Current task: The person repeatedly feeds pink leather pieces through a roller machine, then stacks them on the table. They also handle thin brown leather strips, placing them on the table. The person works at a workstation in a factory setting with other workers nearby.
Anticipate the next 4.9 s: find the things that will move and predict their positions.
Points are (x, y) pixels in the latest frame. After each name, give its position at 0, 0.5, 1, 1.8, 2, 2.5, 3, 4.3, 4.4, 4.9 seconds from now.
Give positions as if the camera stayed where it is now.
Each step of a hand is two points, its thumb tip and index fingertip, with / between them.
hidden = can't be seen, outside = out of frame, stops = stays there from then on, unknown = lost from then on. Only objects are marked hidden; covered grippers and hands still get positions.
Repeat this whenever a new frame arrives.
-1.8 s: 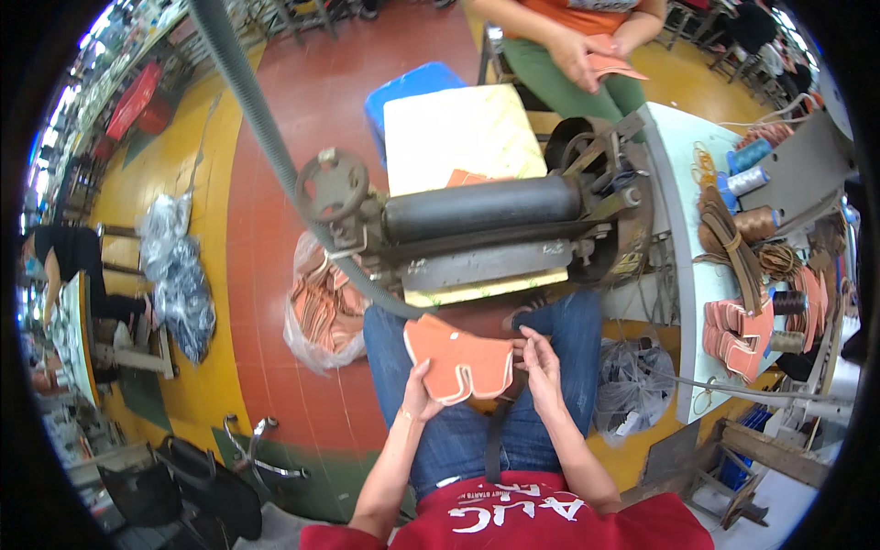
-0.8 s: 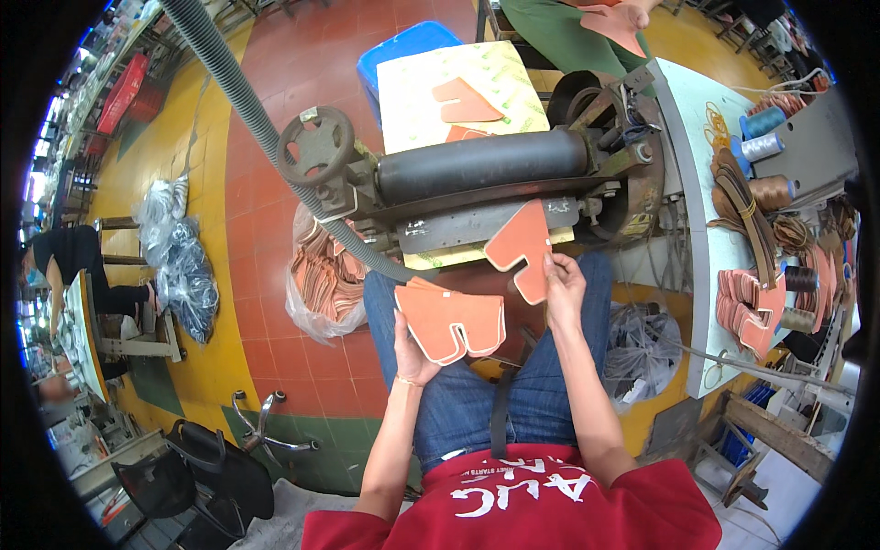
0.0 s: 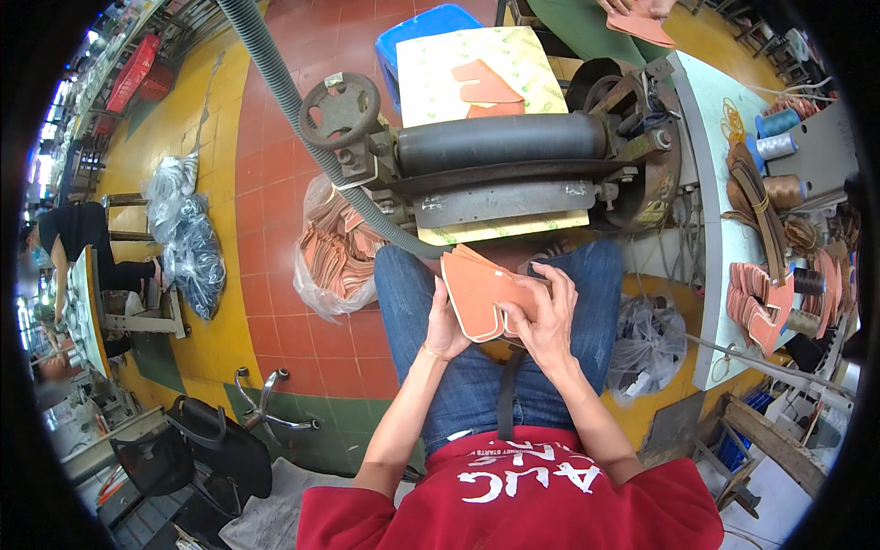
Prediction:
stack of short-notched pink leather pieces: (481, 291) (471, 298) (465, 295) (463, 297) (467, 296) (478, 281) (473, 289) (480, 285) (479, 284) (469, 289)
pink notched leather piece: hidden (488, 283) (545, 215) (498, 107) (498, 107) (498, 107) hidden hidden hidden hidden
pink notched leather piece: hidden hidden hidden hidden hidden (490, 270) (522, 209) (497, 106) stops
pink notched leather piece: hidden hidden hidden hidden hidden hidden hidden hidden (494, 274) (524, 227)
left hand: (435, 279)/(478, 268) (432, 284)/(474, 270) (433, 291)/(453, 275) (427, 294)/(450, 277) (428, 293)/(453, 278) (430, 263)/(475, 251) (415, 274)/(461, 263) (435, 269)/(482, 261) (433, 268)/(482, 260) (431, 279)/(457, 266)
right hand: (504, 304)/(524, 280) (517, 293)/(528, 287) (561, 228)/(561, 219) (595, 209)/(544, 220) (558, 251)/(535, 251) (503, 288)/(517, 275) (559, 213)/(538, 206) (496, 299)/(509, 266) (495, 297)/(512, 273) (552, 219)/(547, 220)

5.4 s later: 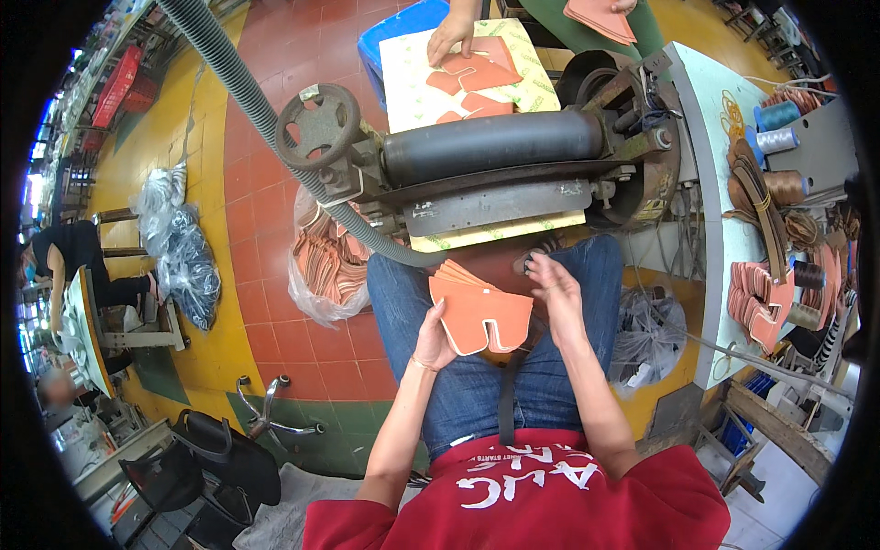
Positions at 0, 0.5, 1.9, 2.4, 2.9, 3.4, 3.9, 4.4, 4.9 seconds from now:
stack of short-notched pink leather pieces: (480, 309) (476, 292) (479, 289) (482, 289) (482, 279) (480, 273) (491, 278) (481, 268) (469, 292)
pink notched leather piece: (488, 163) (454, 100) stops
pink notched leather piece: hidden hidden hidden hidden hidden hidden hidden (482, 294) (531, 218)
left hand: (438, 298)/(466, 286) (433, 279)/(472, 266) (442, 285)/(471, 269) (446, 277)/(473, 262) (451, 264)/(476, 252) (452, 262)/(477, 254) (472, 277)/(477, 265) (468, 276)/(477, 254) (457, 294)/(458, 278)
right hand: (543, 266)/(534, 257) (501, 302)/(515, 287) (495, 306)/(511, 281) (511, 284)/(519, 279) (516, 263)/(526, 258) (495, 310)/(498, 293) (526, 303)/(529, 292) (516, 300)/(539, 281) (564, 229)/(567, 231)

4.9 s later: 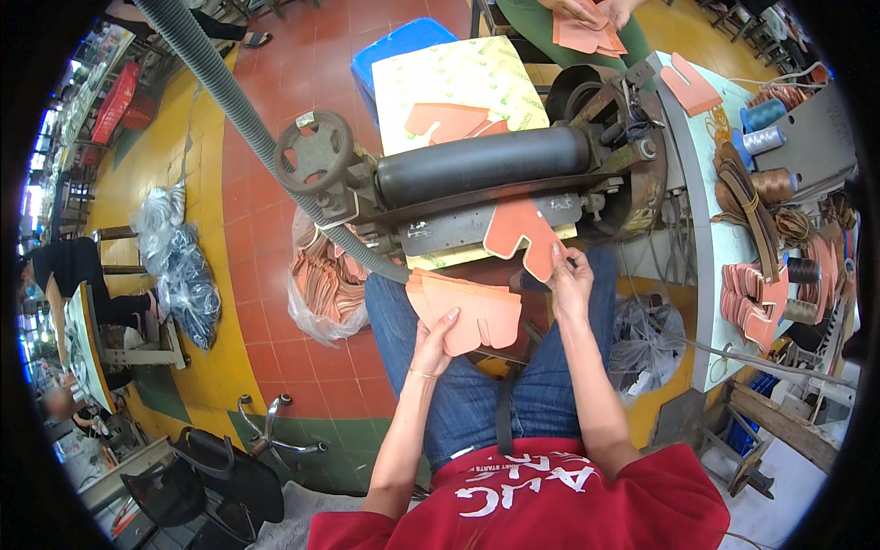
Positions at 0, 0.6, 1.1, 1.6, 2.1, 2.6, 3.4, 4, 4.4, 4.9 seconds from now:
stack of short-notched pink leather pieces: (465, 308) (467, 305) (486, 285) (493, 297) (495, 325) (488, 329) (475, 305) (433, 309) hidden hidden
pink notched leather piece: hidden hidden hidden hidden hidden hidden (480, 307) (503, 247) (490, 235) (463, 239)
left hand: (453, 310)/(454, 295) (459, 310)/(463, 296) (499, 317)/(471, 279) (471, 341)/(470, 302) (465, 370)/(477, 313) (458, 347)/(499, 321) (464, 343)/(478, 305) (418, 329)/(443, 299) unknown
right hand: (556, 242)/(560, 245) (490, 350)/(484, 319) (483, 325)/(506, 291) (521, 324)/(519, 283) (512, 323)/(522, 283) (490, 328)/(503, 278) (513, 306)/(524, 300) (536, 261)/(532, 258) (519, 252)/(517, 249) (497, 252)/(494, 250)

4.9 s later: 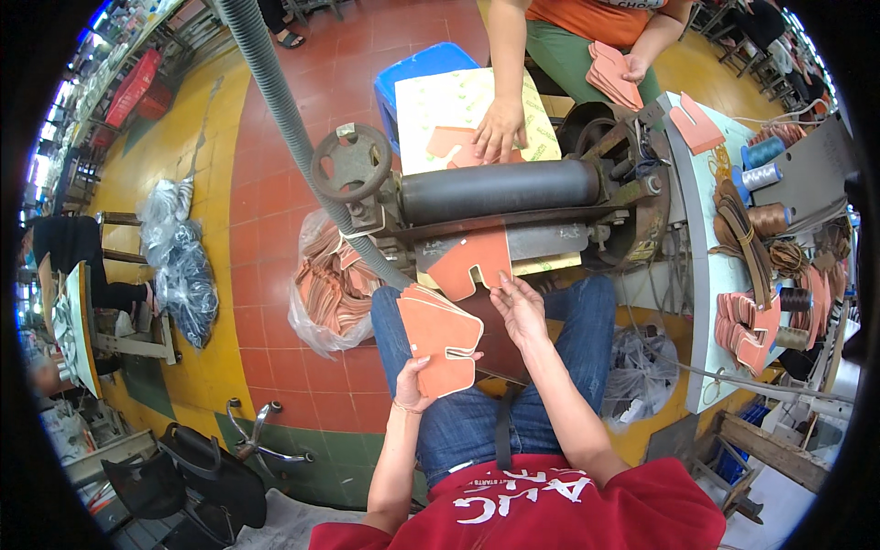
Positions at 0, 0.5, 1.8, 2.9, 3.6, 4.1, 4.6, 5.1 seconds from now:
stack of short-notched pink leather pieces: hidden hidden (474, 319) (477, 323) (464, 334) (474, 328) (458, 329) (464, 330)
pink notched leather piece: hidden hidden hidden hidden hidden (483, 326) (509, 281) (485, 220)
right hand: (504, 276)/(501, 273) (514, 304)/(512, 295) (518, 320)/(520, 316) (507, 321)/(516, 311) (520, 275)/(536, 254) (497, 333)/(508, 308) (533, 290)/(531, 290) (507, 307)/(525, 282)

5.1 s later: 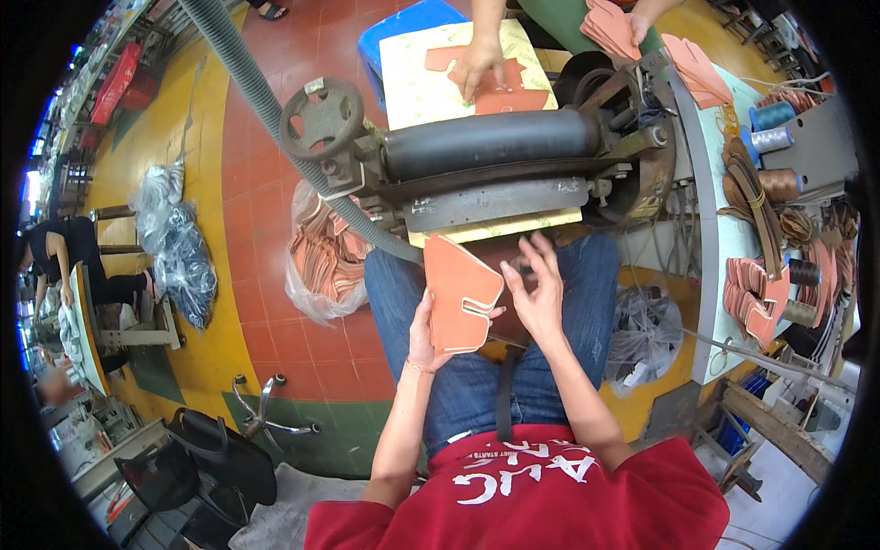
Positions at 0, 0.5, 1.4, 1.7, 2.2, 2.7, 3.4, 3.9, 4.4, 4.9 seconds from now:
pink notched leather piece: (473, 172) (444, 109) stops
pink notched leather piece: hidden hidden hidden (473, 279) (498, 237) hidden hidden hidden hidden hidden
pink notched leather piece: hidden hidden hidden hidden hidden (465, 284) (510, 230) hidden hidden hidden
pink notched leather piece: hidden hidden hidden hidden hidden hidden hidden (474, 285) (512, 247) hidden
right hand: (504, 267)/(523, 239) (496, 285)/(512, 264) (508, 270)/(514, 250) (501, 278)/(508, 257) (532, 253)/(529, 251) (502, 266)/(522, 241) (542, 245)/(536, 243) (509, 286)/(512, 268) (540, 261)/(535, 260) (504, 272)/(510, 257)

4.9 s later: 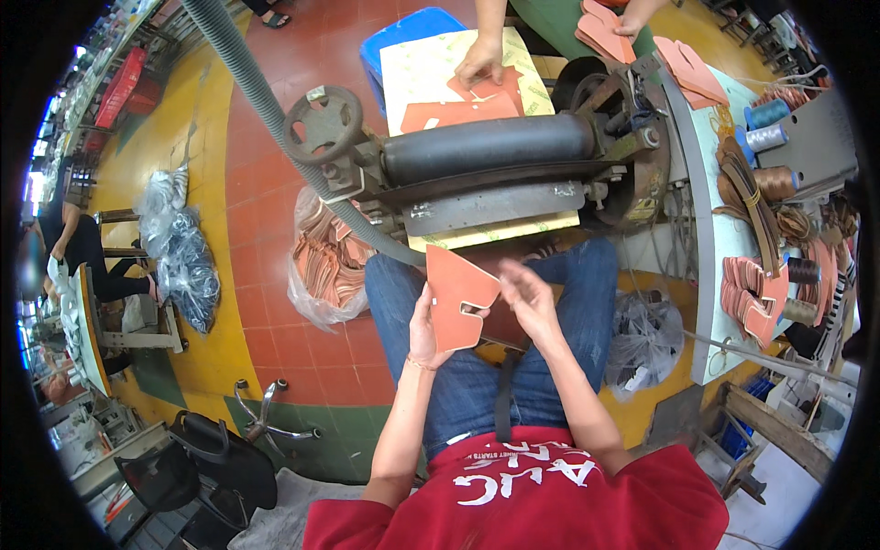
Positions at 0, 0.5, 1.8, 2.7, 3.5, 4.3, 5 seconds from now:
stack of short-notched pink leather pieces: (458, 297) (503, 207) hidden hidden hidden hidden hidden
bundle of long-slotted pink leather pieces: (753, 297) (753, 297) (753, 297) (753, 291) (703, 456) (525, 333) (508, 322)
left hand: (423, 286)/(460, 273) (420, 293)/(456, 278) (538, 305)/(541, 296) (502, 317)/(508, 310) (568, 350)/(587, 343) (502, 315)/(505, 301) (485, 302)/(489, 292)
right hand: (502, 275)/(508, 261) (530, 221)/(523, 218) (750, 370)/(752, 359) (771, 303)/(763, 298) (717, 472)/(729, 435) (574, 364)/(579, 344) (558, 341)/(561, 328)

